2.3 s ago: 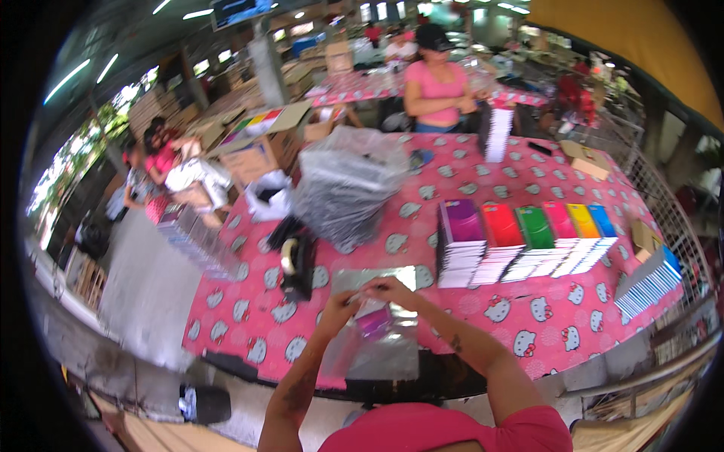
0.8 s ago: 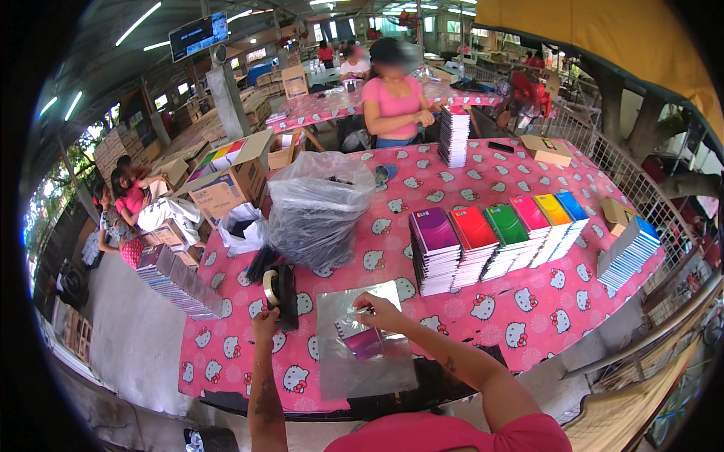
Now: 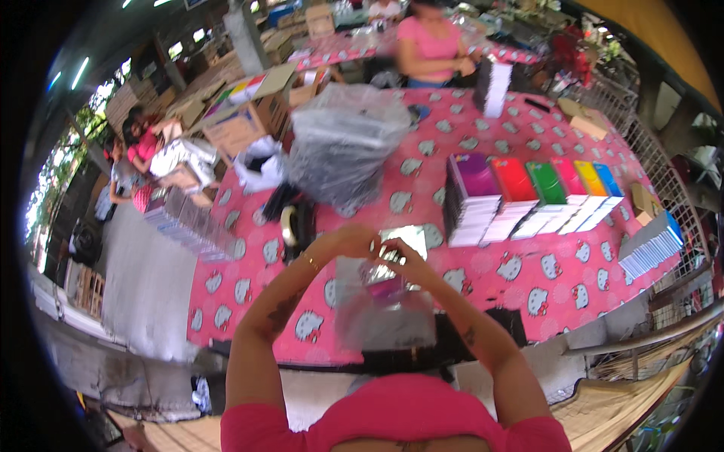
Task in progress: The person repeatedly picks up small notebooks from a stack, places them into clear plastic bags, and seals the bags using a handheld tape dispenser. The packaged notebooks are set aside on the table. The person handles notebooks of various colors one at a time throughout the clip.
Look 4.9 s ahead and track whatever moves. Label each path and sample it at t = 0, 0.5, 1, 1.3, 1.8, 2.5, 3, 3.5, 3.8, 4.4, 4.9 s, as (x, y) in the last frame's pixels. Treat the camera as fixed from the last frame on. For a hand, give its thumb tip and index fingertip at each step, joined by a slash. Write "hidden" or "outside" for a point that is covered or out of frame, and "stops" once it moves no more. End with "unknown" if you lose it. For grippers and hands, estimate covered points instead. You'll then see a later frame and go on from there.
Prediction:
plastic-wrapped pack of notebooks with purple cover: (384, 284) (391, 282) (399, 268) (386, 295) (376, 306) (363, 306) (385, 309) (393, 299) (393, 303) (394, 292) (389, 298)
left hand: (375, 260)/(372, 252) (380, 254)/(370, 236) (392, 292)/(366, 271) (389, 287)/(382, 271) (298, 250)/(296, 249) (362, 285)/(366, 276) (387, 280)/(388, 275) (381, 263)/(374, 242) (380, 282)/(385, 264) (395, 278)/(390, 262) (296, 246)/(294, 249)
right hand: (381, 263)/(383, 246) (394, 253)/(392, 241) (416, 278)/(405, 274) (404, 294)/(407, 264) (381, 300)/(383, 286) (377, 299)/(379, 281) (409, 311)/(407, 286) (401, 278)/(396, 262) (401, 289)/(395, 254) (403, 282)/(404, 258) (399, 281)/(400, 262)

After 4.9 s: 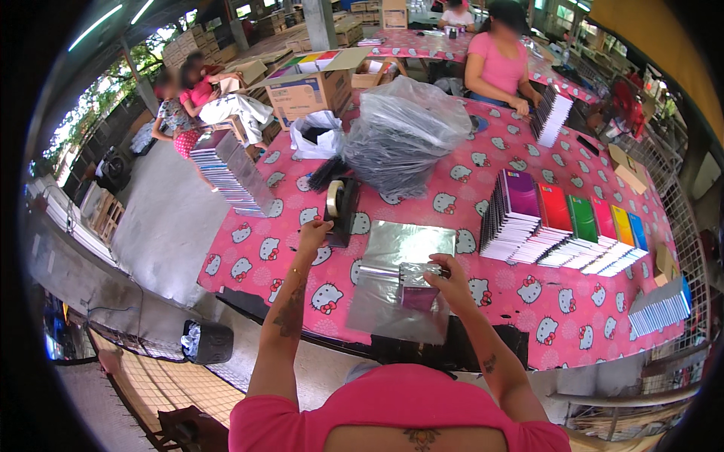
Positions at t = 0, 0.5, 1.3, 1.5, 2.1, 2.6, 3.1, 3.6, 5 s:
plastic-wrapped pack of notebooks with purple cover: (420, 286) (421, 287) (424, 282) (403, 270) (242, 230) (241, 224) (260, 232) stops
bunch of assorted colored notebooks: hidden hidden hidden hidden hidden hidden hidden (594, 320) (573, 320)
green spiral notebook: hidden hidden hidden hidden hidden hidden hidden (575, 217) (610, 255)
left hand: (333, 221)/(329, 223) (352, 233)/(349, 231) (408, 293)/(405, 267) (389, 292)/(379, 262) (241, 231)/(244, 239) (259, 222)/(249, 222) (619, 249)/(626, 233) (585, 303)/(582, 296) (602, 249)/(606, 239)
right hand: (426, 276)/(431, 258) (426, 277)/(434, 256) (421, 296)/(443, 264) (408, 282)/(423, 250) (458, 304)/(463, 294) (574, 295)/(587, 282) (640, 270)/(645, 259) (606, 283)/(612, 269) (575, 314)/(575, 308)

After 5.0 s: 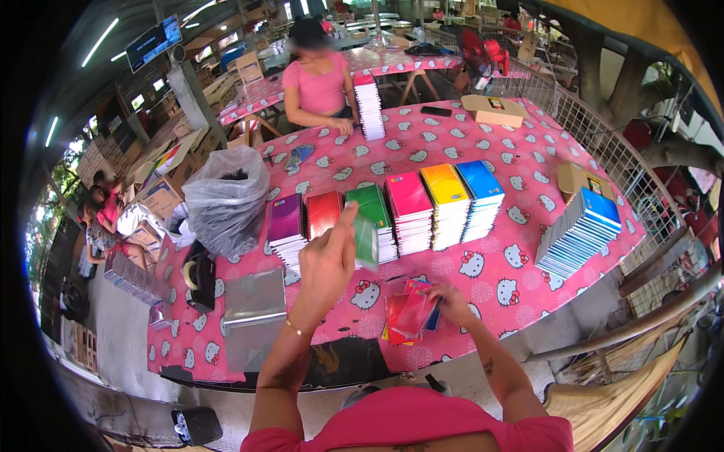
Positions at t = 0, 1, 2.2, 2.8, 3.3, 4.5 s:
bunch of assorted colored notebooks: (412, 312) (407, 314) (404, 314) (406, 313) (328, 339) (251, 337)
green spiral notebook: (364, 241) (388, 337) (388, 337) hidden hidden hidden
yellow spiral notebook: (445, 184) (408, 312) (417, 310) (420, 291) hidden hidden
blue spiral notebook: (480, 180) (480, 180) (475, 185) (432, 303) hidden hidden
left hand: (358, 237)/(357, 224) (292, 241)/(289, 221) (275, 257)/(275, 243) (384, 311)/(383, 301) (314, 360)/(313, 339) (250, 352)/(227, 315)
right hand: (441, 296)/(433, 291) (435, 297)/(429, 294) (499, 210)/(494, 198) (434, 301)/(441, 296) (331, 322)/(330, 324) (257, 355)/(263, 325)

